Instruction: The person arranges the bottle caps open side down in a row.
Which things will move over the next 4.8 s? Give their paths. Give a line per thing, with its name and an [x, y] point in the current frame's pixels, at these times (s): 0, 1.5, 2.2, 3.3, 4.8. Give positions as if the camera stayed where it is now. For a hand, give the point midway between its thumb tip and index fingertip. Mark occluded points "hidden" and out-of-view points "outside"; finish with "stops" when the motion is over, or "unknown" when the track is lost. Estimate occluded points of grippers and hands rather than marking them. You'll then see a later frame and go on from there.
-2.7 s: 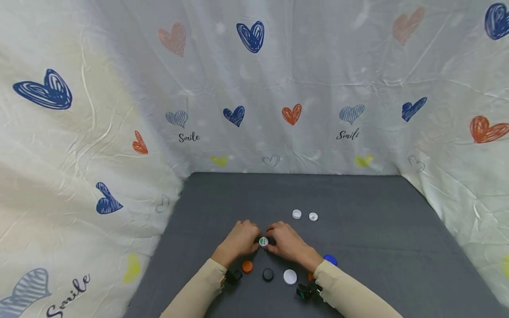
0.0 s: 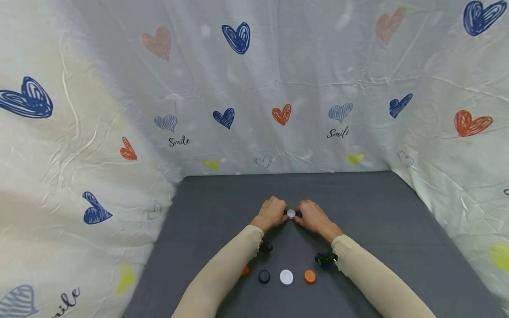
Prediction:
plain white bottle cap: [291, 214] [284, 209] [279, 218] stops
left hand: [285, 216] [281, 210] [276, 220] stops
right hand: [292, 216] [284, 211] [279, 220] stops

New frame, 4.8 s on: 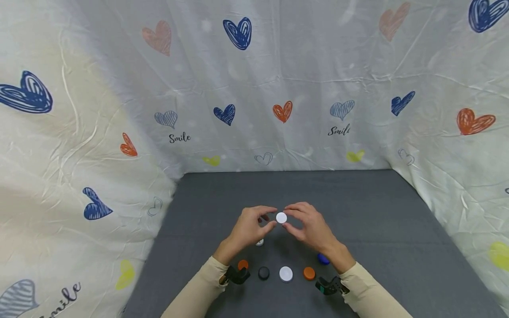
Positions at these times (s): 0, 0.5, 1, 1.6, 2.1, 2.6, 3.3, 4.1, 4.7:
plain white bottle cap: [281, 217] [279, 221] [276, 228] [276, 235] stops
left hand: [276, 217] [277, 223] [273, 229] [271, 237] [270, 236] [278, 218] [299, 209] [301, 214] [302, 214]
right hand: [281, 220] [280, 224] [277, 230] [277, 237] [277, 237] [291, 220] [308, 212] [310, 214] [309, 216]

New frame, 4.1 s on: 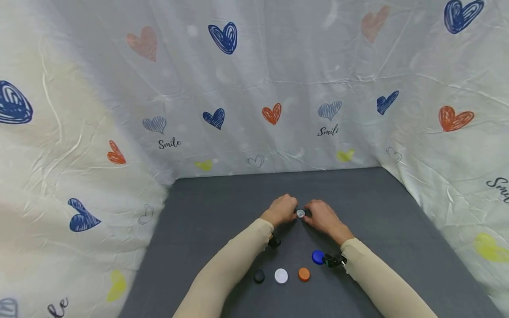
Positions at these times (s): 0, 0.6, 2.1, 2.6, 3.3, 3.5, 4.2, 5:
white bottle cap with dark logo: [301, 213] [301, 213] [285, 210] [277, 216] stops
left hand: [294, 215] [294, 215] [283, 211] [274, 216] stops
right hand: [303, 214] [301, 217] [286, 213] [278, 217] stops

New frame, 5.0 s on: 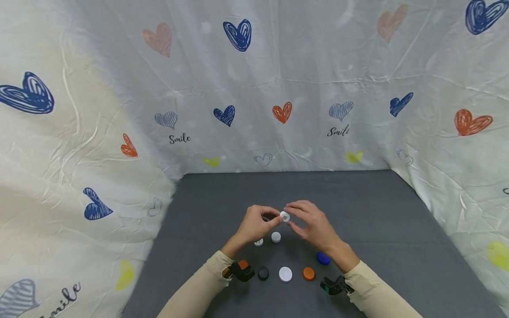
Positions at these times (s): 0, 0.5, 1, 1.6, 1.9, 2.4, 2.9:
white bottle cap with dark logo: [285, 216] [287, 215] [294, 216] [300, 219] [298, 228] [297, 231] [297, 233]
left hand: [281, 218] [282, 217] [292, 217] [297, 220] [294, 229] [291, 233] [290, 234]
right hand: [284, 218] [287, 217] [294, 218] [300, 222] [298, 229] [296, 234] [296, 235]

